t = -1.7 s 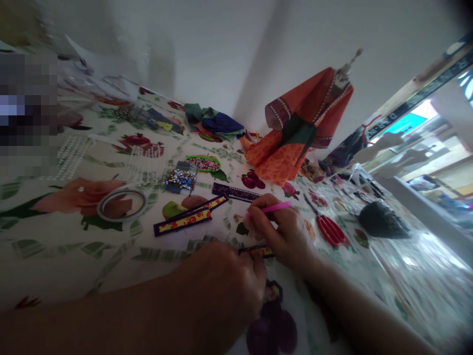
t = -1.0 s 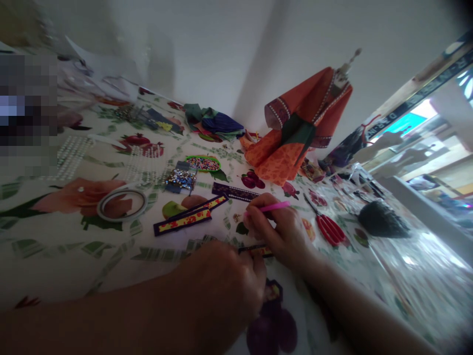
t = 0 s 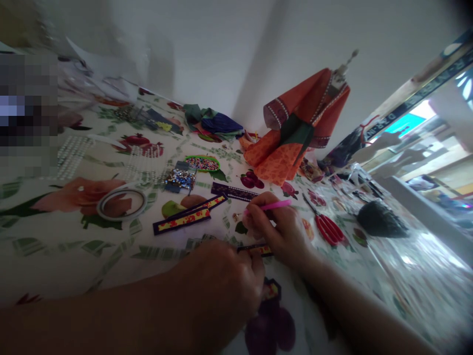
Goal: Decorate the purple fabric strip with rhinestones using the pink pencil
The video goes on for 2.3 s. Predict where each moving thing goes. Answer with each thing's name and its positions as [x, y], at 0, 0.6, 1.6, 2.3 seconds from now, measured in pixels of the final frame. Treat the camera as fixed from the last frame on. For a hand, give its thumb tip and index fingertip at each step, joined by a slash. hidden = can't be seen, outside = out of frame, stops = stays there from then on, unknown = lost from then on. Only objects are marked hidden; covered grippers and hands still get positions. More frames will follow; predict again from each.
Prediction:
pink pencil: [271, 206] [281, 196] [289, 190] [282, 196]
right hand: [250, 208]/[250, 217] [264, 192]/[260, 206] [281, 183]/[273, 197] [269, 189]/[261, 204]

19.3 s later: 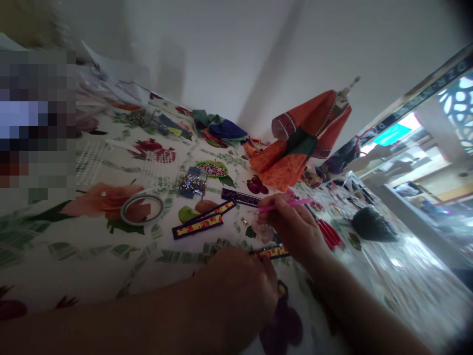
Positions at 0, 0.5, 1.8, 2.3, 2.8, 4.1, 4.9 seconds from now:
pink pencil: [287, 204] [304, 206] [315, 198] [253, 166] [289, 172] [259, 180] [304, 186]
left hand: [269, 291]/[263, 276] [270, 282]/[264, 261] [272, 294]/[259, 277] [267, 297]/[258, 284] [268, 295]/[260, 279] [274, 301]/[259, 286] [270, 293]/[261, 267]
right hand: [277, 197]/[261, 207] [285, 200]/[273, 208] [290, 195]/[281, 200] [226, 170]/[225, 182] [260, 173]/[258, 188] [225, 185]/[227, 199] [277, 189]/[275, 200]

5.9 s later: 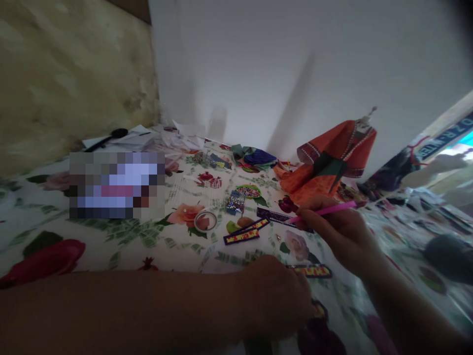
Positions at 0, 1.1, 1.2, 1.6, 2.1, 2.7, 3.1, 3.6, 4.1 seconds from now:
pink pencil: [324, 211] [351, 208] [353, 211] [326, 224] [331, 253] [336, 255] [343, 255] [336, 256] [320, 230]
left hand: [310, 315]/[298, 294] [301, 296]/[294, 278] [301, 296]/[294, 278] [298, 295]/[294, 279] [301, 294]/[298, 282] [300, 292]/[299, 282] [300, 292]/[298, 282] [292, 291]/[297, 281] [292, 294]/[300, 277]
right hand: [301, 212]/[299, 219] [321, 209]/[323, 219] [323, 212]/[325, 222] [307, 229]/[310, 238] [313, 255]/[310, 258] [317, 255]/[315, 260] [322, 254]/[321, 259] [319, 255]/[317, 262] [302, 232]/[298, 238]

